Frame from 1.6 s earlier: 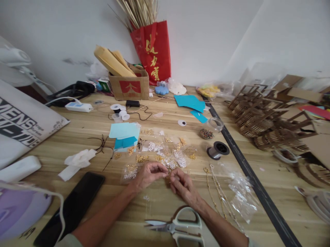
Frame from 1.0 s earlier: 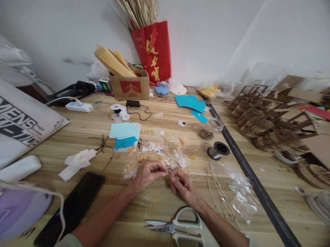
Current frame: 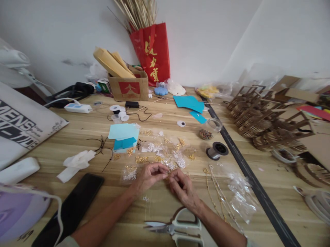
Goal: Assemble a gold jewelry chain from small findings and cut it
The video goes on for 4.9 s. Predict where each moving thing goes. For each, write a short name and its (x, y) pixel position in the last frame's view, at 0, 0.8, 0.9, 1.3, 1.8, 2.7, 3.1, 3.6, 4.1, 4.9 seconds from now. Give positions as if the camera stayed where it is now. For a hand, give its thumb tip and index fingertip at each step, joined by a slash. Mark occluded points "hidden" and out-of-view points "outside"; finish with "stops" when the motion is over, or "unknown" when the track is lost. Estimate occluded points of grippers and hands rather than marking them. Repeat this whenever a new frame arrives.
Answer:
left hand: (169, 176)/(169, 172) (168, 176)/(168, 171) (168, 176)/(168, 171) (168, 176)/(168, 171) (168, 178)/(169, 172) (167, 177)/(167, 178) (166, 176)/(165, 178) (166, 175)/(164, 178) (166, 175)/(164, 177) (154, 186)/(156, 191)

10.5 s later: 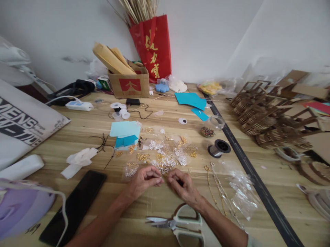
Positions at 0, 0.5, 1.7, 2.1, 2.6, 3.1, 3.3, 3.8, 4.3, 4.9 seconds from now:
small gold chain piece on thin wire: (166, 180) (166, 180) (166, 178) (166, 178) (166, 178) (166, 178) (166, 178) (166, 178) (165, 179) (172, 175)
left hand: (163, 181)/(161, 177) (161, 180)/(161, 179) (164, 178)/(162, 178) (164, 178)/(161, 178) (165, 180)/(160, 180) (163, 185)/(159, 183) (162, 186)/(159, 184) (160, 190)/(161, 190) (160, 191)/(160, 191) (158, 188)/(159, 190)
right hand: (168, 179)/(169, 183) (168, 179)/(169, 184) (168, 179)/(168, 184) (168, 180)/(169, 184) (168, 179)/(169, 184) (168, 180)/(169, 184) (168, 179)/(169, 184) (169, 180)/(169, 184) (169, 180)/(170, 184) (174, 172)/(174, 176)

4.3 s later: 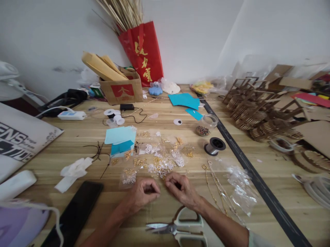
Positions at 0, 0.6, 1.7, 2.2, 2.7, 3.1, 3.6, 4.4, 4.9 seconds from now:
small gold chain piece on thin wire: (163, 183) (168, 179) (168, 183) (162, 186) stops
left hand: (159, 195)/(158, 196) (156, 192)/(158, 195) (159, 187)/(158, 187) (160, 186)/(159, 186) (158, 184)/(158, 184) (158, 183)/(159, 181) (158, 183)/(158, 183) stops
right hand: (166, 183)/(168, 188) (171, 175)/(172, 179) (170, 176)/(172, 180) (164, 187)/(165, 193) stops

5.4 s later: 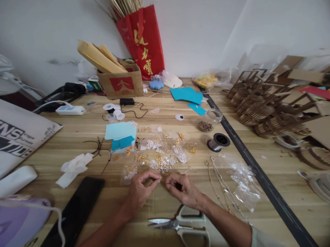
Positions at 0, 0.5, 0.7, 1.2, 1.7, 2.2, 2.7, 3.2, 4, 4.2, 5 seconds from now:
left hand: (159, 179)/(160, 182) (158, 179)/(160, 183) (159, 179)/(161, 184) (160, 179)/(162, 185) (164, 182)/(166, 185) stops
right hand: (167, 186)/(168, 190) (166, 186)/(168, 190) (166, 187)/(168, 191) (166, 186)/(168, 190) (166, 184)/(168, 188) (166, 183)/(168, 187) (167, 184)/(168, 188) (166, 185)/(167, 189) (169, 183)/(166, 184) (169, 185)/(166, 185) (168, 186)/(167, 189)

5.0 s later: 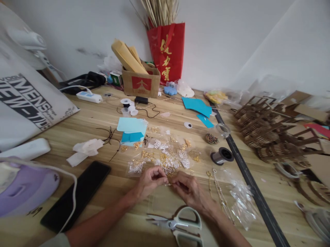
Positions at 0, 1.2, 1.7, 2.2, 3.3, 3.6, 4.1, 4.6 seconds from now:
left hand: (170, 180)/(165, 181) (168, 182)/(168, 184) (168, 184)/(168, 186) (170, 183)/(169, 185) (171, 187)/(167, 190) (171, 187)/(166, 191) (170, 185)/(167, 190) (170, 183)/(167, 187)
right hand: (173, 185)/(170, 188) (173, 183)/(170, 185) (172, 183)/(170, 186) (173, 181)/(173, 185) (171, 187)/(168, 188) (171, 187)/(167, 188) (179, 188)/(174, 185) (173, 185)/(168, 183)

